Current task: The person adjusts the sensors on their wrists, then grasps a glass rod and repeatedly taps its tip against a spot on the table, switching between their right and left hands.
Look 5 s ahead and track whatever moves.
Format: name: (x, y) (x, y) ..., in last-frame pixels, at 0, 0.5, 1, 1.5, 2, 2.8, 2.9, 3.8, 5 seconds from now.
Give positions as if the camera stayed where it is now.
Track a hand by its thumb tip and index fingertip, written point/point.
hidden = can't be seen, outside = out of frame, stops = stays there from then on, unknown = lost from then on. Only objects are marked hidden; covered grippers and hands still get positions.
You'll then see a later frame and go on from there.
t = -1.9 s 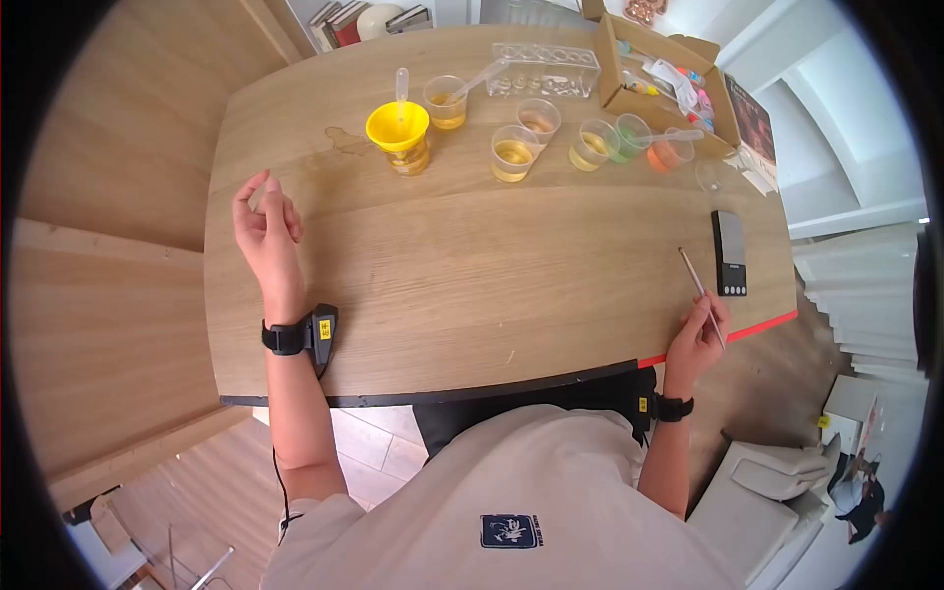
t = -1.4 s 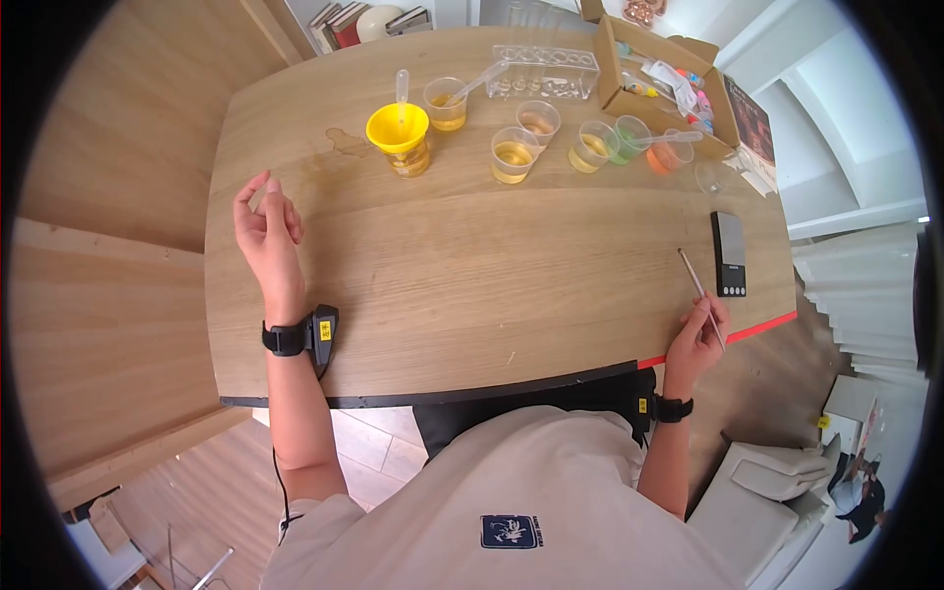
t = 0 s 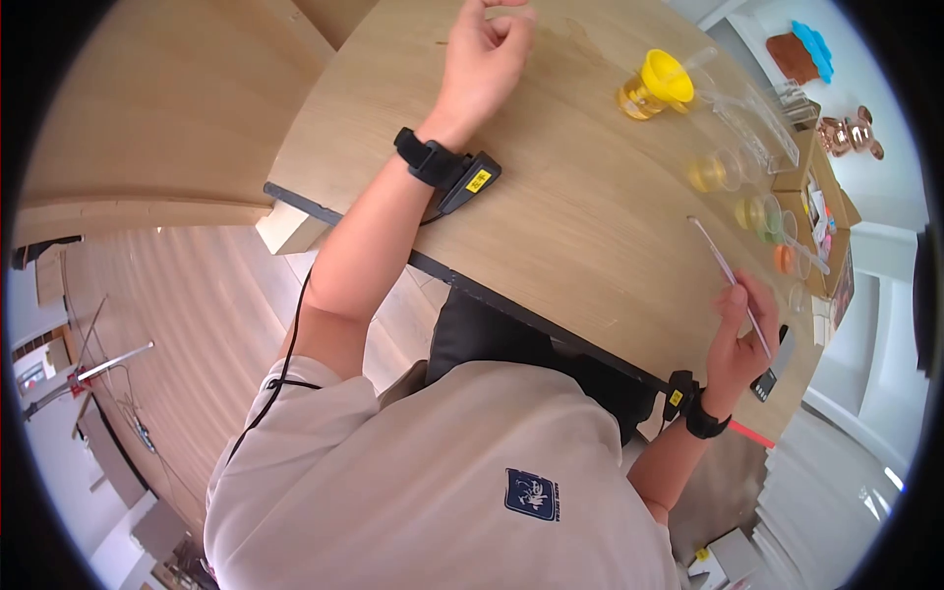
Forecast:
thin glass stirring rod: (733, 283) (747, 234) (710, 257) (777, 290) (752, 357) (758, 359) (733, 350) (735, 367) (741, 364)
right hand: (734, 289)/(737, 277) (761, 245)/(759, 226) (706, 258)/(703, 247) (774, 296)/(772, 292) (748, 359)/(751, 349) (756, 365)/(753, 357) (723, 344)/(726, 328) (736, 372)/(736, 359) (737, 369)/(740, 362)

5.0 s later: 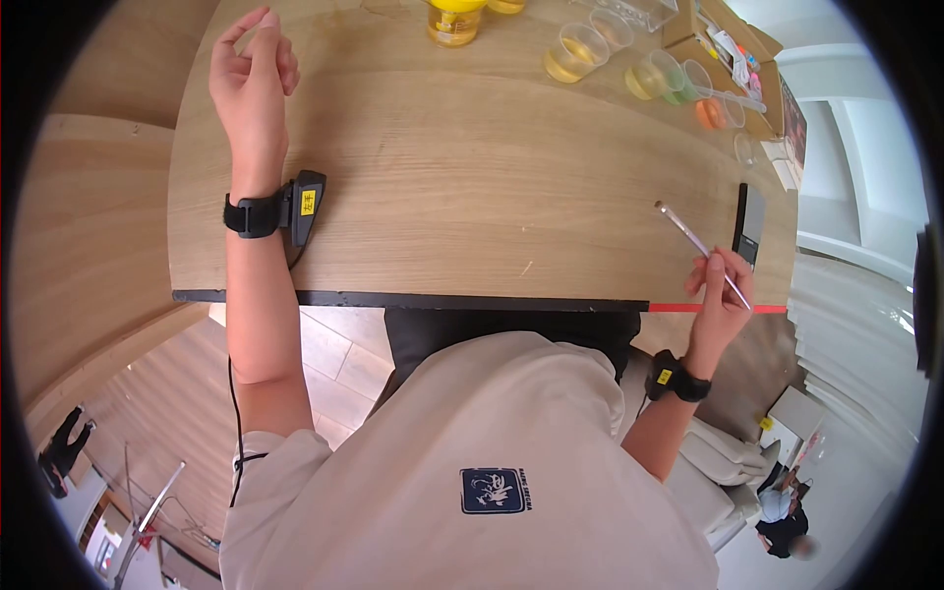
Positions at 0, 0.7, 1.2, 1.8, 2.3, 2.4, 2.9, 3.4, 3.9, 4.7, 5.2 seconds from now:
thin glass stirring rod: (705, 252) (708, 248) (707, 246) (663, 180) (644, 240) (677, 249) (723, 254) (653, 234) (692, 207) (680, 233) (697, 207)
right hand: (702, 259)/(703, 250) (711, 253)/(718, 257) (710, 252)/(715, 252) (653, 179)/(652, 166) (653, 253)/(652, 237) (661, 252)/(659, 238) (725, 258)/(723, 249) (647, 235)/(646, 217) (696, 213)/(693, 204) (678, 230)/(678, 219) (689, 208)/(687, 198)

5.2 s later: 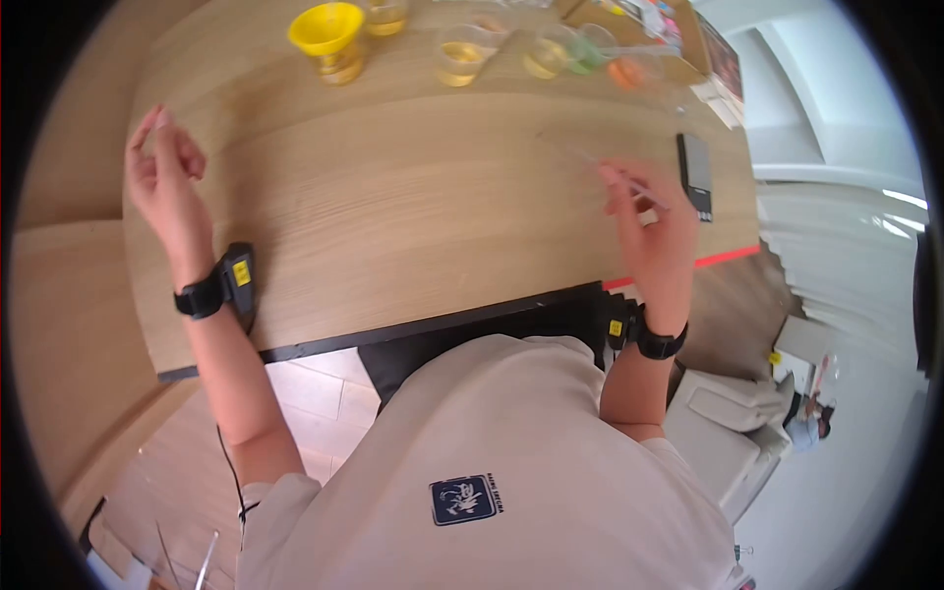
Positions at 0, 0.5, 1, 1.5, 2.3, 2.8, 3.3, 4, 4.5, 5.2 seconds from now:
thin glass stirring rod: (617, 176) (676, 179) (496, 172) (658, 173) (661, 188) (627, 191) (636, 197) (677, 205) (698, 218) (503, 197)
right hand: (608, 179)/(604, 169) (688, 185)/(682, 180) (502, 187)/(494, 174) (659, 180)/(657, 167) (666, 191)/(661, 181) (618, 196)/(610, 175) (632, 205)/(631, 194) (678, 212)/(675, 205) (706, 232)/(697, 221) (515, 208)/(499, 193)

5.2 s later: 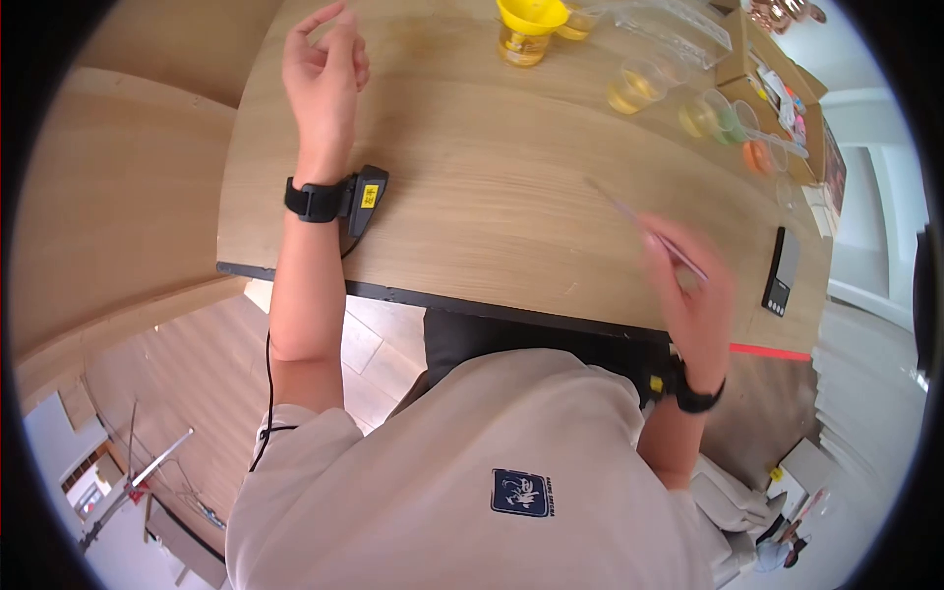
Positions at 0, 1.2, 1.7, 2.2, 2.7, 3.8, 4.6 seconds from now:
thin glass stirring rod: (649, 229) (768, 230) (770, 311) (742, 300) (764, 231) (699, 113) (739, 235)
right hand: (656, 241)/(646, 223) (766, 233)/(764, 225) (772, 328)/(772, 304) (746, 321)/(751, 300) (769, 243)/(767, 222) (706, 117)/(705, 106) (738, 240)/(733, 217)

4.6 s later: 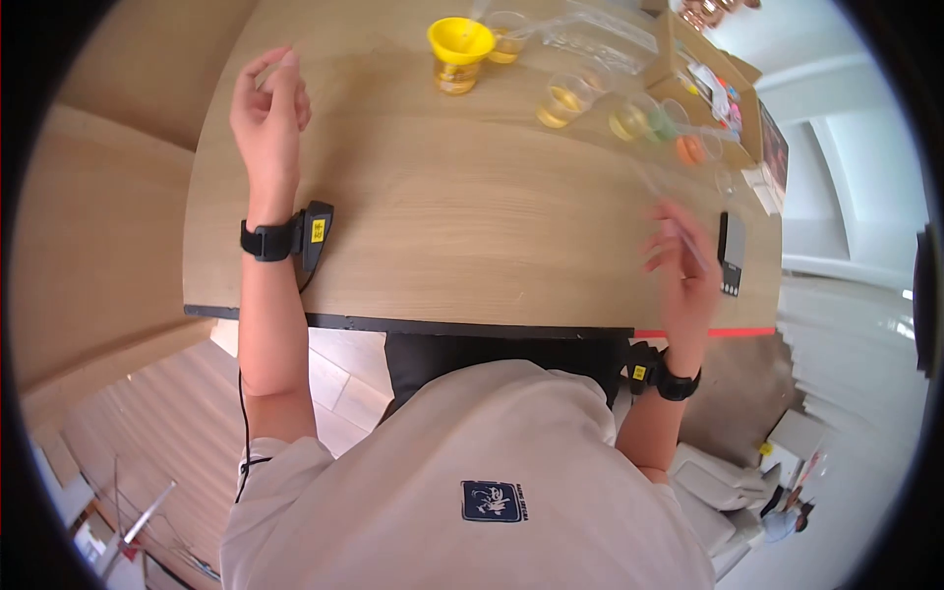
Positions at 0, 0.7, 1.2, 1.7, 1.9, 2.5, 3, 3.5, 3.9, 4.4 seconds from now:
thin glass stirring rod: (676, 221) (668, 271) (666, 270) (662, 271) (656, 271) (691, 330) (550, 183) (617, 175) (683, 194) (635, 201)
left hand: (295, 57)/(293, 52) outside (796, 554)/(793, 562) (813, 512)/(797, 506) (791, 531)/(775, 523) (666, 333)/(704, 308) (560, 184)/(551, 183) (626, 176)/(615, 177) (689, 198)/(685, 196) (638, 206)/(643, 202)
right hand: (675, 226)/(667, 206) (653, 297)/(657, 273) (654, 295)/(662, 284) (648, 303)/(661, 292) (644, 300)/(653, 290) (668, 348)/(683, 329) (663, 326)/(675, 314) (660, 324)/(667, 320) (662, 324)/(670, 320) (659, 322)/(667, 312)

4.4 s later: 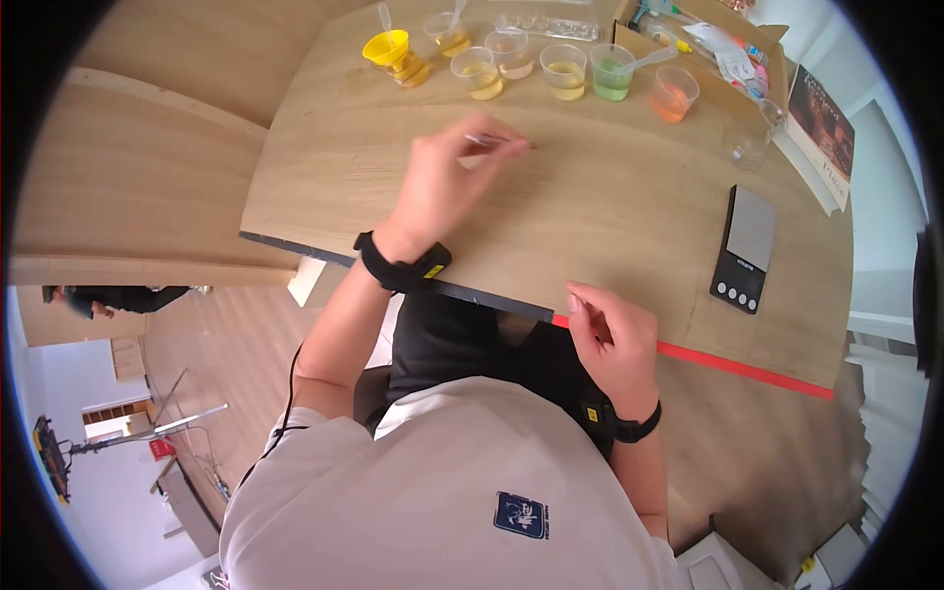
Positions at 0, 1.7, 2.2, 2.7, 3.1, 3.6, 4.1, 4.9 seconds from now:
thin glass stirring rod: (501, 142) hidden hidden hidden hidden (612, 81) (480, 99) (515, 99)
left hand: (513, 148)/(514, 142) (111, 261)/(116, 201) (87, 311)/(77, 229) (65, 273)/(65, 191) (73, 241)/(80, 208) (83, 245)/(108, 230) (171, 267)/(168, 269) (153, 281)/(173, 253)

